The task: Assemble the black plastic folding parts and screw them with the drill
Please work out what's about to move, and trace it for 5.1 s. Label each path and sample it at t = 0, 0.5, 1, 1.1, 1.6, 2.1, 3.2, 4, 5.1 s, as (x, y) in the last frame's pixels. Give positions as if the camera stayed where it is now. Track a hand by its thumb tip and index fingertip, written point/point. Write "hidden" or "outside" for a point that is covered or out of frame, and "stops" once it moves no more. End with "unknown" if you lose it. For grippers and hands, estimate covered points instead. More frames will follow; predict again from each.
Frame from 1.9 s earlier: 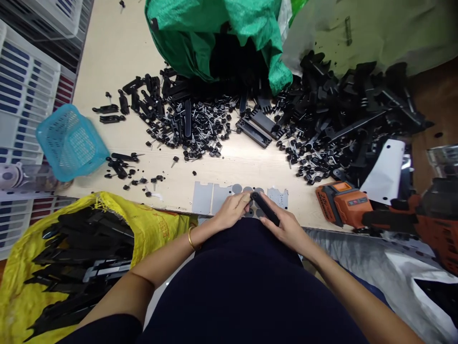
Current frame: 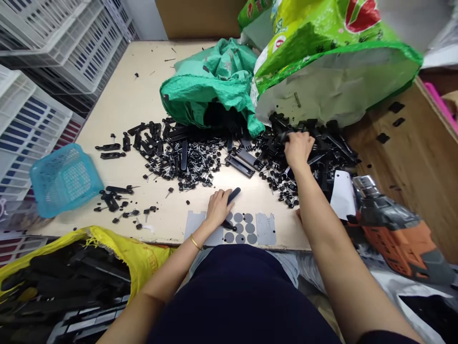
black plastic channel piece: (233, 196) (238, 197) (243, 203) (242, 205) (247, 211) (253, 222) (245, 212) (245, 209) (240, 210)
long black plastic arm: (288, 140) (256, 197) (264, 193) (268, 205) (269, 189) (268, 195) (269, 213) (268, 216) (278, 215)
short black plastic link: (228, 226) (242, 221) (249, 235) (249, 236) (248, 250) (261, 266) hidden (223, 224) (223, 221)
left hand: (231, 202)/(231, 192) (245, 198)/(240, 196) (253, 214)/(245, 198) (252, 211)/(247, 203) (254, 221)/(253, 214) (253, 233)/(257, 216) (239, 213)/(246, 206) (231, 201)/(242, 192) (221, 202)/(223, 197)
right hand: (290, 137)/(291, 133) (266, 174)/(268, 177) (258, 189)/(260, 189) (262, 186)/(264, 189) (261, 186)/(259, 190) (258, 194)/(255, 206) (249, 217)/(248, 206) (269, 177)/(267, 171) (258, 211)/(257, 211)

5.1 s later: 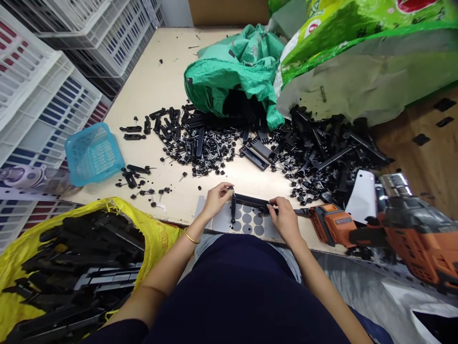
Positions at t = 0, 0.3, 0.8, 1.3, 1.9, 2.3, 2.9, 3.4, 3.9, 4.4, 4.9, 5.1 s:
black plastic channel piece: (250, 201) (251, 201) (251, 201) (248, 196) (239, 193) (237, 192) (252, 204) (254, 210) (253, 234) (271, 224) (249, 184) (244, 173)
long black plastic arm: (290, 210) (290, 210) (292, 212) (290, 210) (276, 211) (276, 215) (273, 215) (265, 219) (273, 243) (281, 225) (255, 187) (245, 174)
black plastic channel piece: (254, 159) (254, 159) (254, 159) (254, 159) (254, 159) (254, 159) (254, 159) (254, 159) (254, 159) (254, 159) (263, 159) (272, 174)
left hand: (233, 191)/(234, 187) (234, 197)/(238, 193) (234, 199)/(237, 191) (233, 201)/(233, 188) (233, 202)/(229, 190) (233, 202)/(230, 188) (226, 205)/(252, 195) (246, 216)/(261, 203) (259, 265)/(262, 233) (281, 246)/(279, 204) (258, 192)/(264, 182) (264, 189)/(264, 175)
right hand: (269, 204)/(268, 204) (268, 211)/(267, 201) (273, 213)/(267, 199) (269, 212)/(265, 197) (245, 198)/(231, 184) (244, 199)/(230, 184) (270, 216)/(271, 212) (268, 224)/(271, 219) (262, 256)/(275, 260) (270, 185)/(252, 194) (273, 156)/(273, 160) (293, 177)/(291, 182)

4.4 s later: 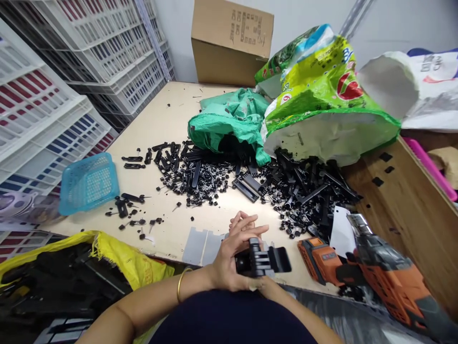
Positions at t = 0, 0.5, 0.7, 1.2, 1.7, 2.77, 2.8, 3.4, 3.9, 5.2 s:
black plastic channel piece: (256, 260) (239, 216) (235, 204) (238, 206) (239, 196) stops
long black plastic arm: (265, 261) (245, 218) (236, 205) (240, 205) (240, 194) stops
black plastic channel piece: (245, 190) (252, 191) (260, 205) (270, 208) (262, 242) (261, 239) (261, 238) (253, 237) (260, 237) (256, 241)
short black plastic link: hidden hidden hidden hidden hidden (208, 205) (217, 217) (241, 231) (245, 230) (247, 234)
left hand: (265, 284)/(262, 240) (247, 223)/(253, 213) (253, 220)/(252, 207) (253, 215)/(253, 204) (202, 173)/(198, 167) (204, 202)/(208, 204) (214, 210)/(218, 214) (244, 232)/(243, 227) (245, 233)/(251, 225) (246, 235)/(249, 226)
right hand: (256, 221)/(240, 230) (260, 190)/(260, 193) (278, 210)/(277, 214) (274, 216)/(279, 215) (261, 251)/(269, 250) (259, 245)/(262, 240) (259, 244)/(263, 239) (254, 247)/(253, 235) (257, 244)/(260, 228) (254, 244)/(254, 228)

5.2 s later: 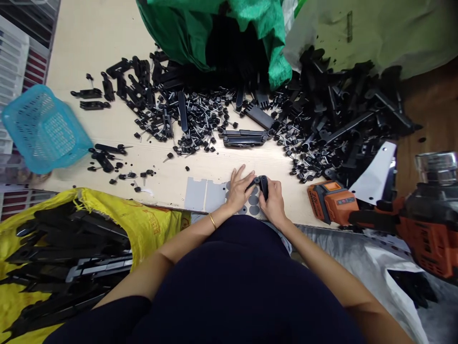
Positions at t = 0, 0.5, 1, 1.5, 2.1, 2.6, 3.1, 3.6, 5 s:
black plastic channel piece: (264, 187) (263, 187) (265, 187) (264, 188) (245, 180) (245, 173) (248, 175) (247, 179) (264, 198)
short black plastic link: (254, 182) (254, 180) hidden hidden hidden (232, 195) (246, 201) (246, 207) hidden
long black plastic arm: hidden hidden hidden hidden (297, 109) (327, 143) (291, 177) (307, 161) (291, 178)
left hand: (253, 183)/(257, 174) (253, 184)/(259, 177) (254, 178)/(261, 170) (259, 183)/(267, 173) (232, 180)/(242, 163) (236, 176)/(240, 173) (251, 184)/(251, 179) (256, 183)/(255, 182) (264, 209)/(265, 199)
right hand: (262, 192)/(262, 175) (261, 192)/(261, 176) (262, 193)/(262, 175) (263, 193)/(264, 174) (287, 107)/(294, 102) (325, 168)/(336, 155) (288, 187)/(296, 191) (288, 161)/(290, 166) (276, 175)/(269, 189)

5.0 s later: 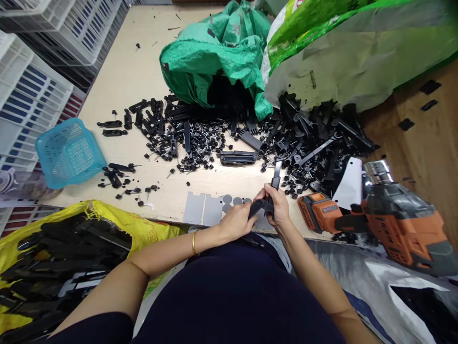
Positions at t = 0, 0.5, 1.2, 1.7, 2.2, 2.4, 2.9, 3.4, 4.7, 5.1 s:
black plastic channel piece: (256, 208) (259, 207) (244, 199) (243, 200) (243, 200) (244, 200) (245, 197) (236, 196) stops
short black plastic link: hidden hidden (227, 216) hidden hidden hidden (226, 213) (223, 205) (226, 204) (227, 204)
long black plastic arm: (274, 186) (286, 189) (272, 200) (266, 208) (266, 208) (268, 207) (268, 206) (269, 208) (276, 209) (275, 209)
left hand: (256, 218)/(257, 210) (254, 216)/(257, 206) (239, 202)/(245, 195) (230, 197)/(240, 194) (229, 198)/(241, 194) (229, 198)/(241, 193) (241, 199)/(253, 189) (208, 168)/(213, 168) (214, 191)/(221, 189) (209, 177)/(217, 173)
right hand: (263, 185)/(259, 198) (272, 188)/(264, 197) (255, 202)/(256, 211) (246, 205)/(247, 194) (246, 204)/(248, 194) (247, 206)/(246, 195) (262, 168)/(258, 165) (259, 189)/(261, 187) (258, 208)/(258, 195) (259, 207)/(258, 195)

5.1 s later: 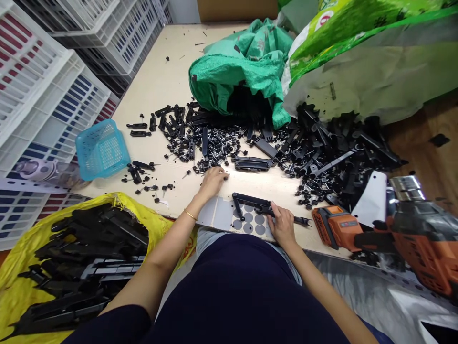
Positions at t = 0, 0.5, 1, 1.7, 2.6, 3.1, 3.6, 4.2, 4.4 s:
black plastic channel piece: (251, 201) (252, 200) (253, 198) (258, 203) (257, 210) (255, 209) (255, 209) (247, 192) (252, 217)
short black plastic link: (238, 208) (238, 211) (239, 225) (265, 237) (262, 242) hidden hidden hidden hidden
long black plastic arm: (288, 218) (292, 216) (282, 192) (288, 178) (293, 179) (287, 174) (287, 175) (274, 182) (273, 223)
left hand: (223, 181)/(230, 177) (241, 199)/(241, 191) (250, 204)/(255, 194) (262, 216)/(260, 216) (255, 187)/(266, 212) (256, 189)/(269, 207) (256, 185)/(272, 197) (248, 201)/(250, 178) (251, 226)/(263, 203)
right hand: (271, 215)/(271, 202) (273, 214)/(269, 202) (301, 203)/(316, 192) (278, 172)/(271, 188) (281, 177)/(267, 192) (273, 174)/(262, 191) (272, 173)/(264, 191) (287, 186)/(301, 178) (276, 230)/(283, 227)

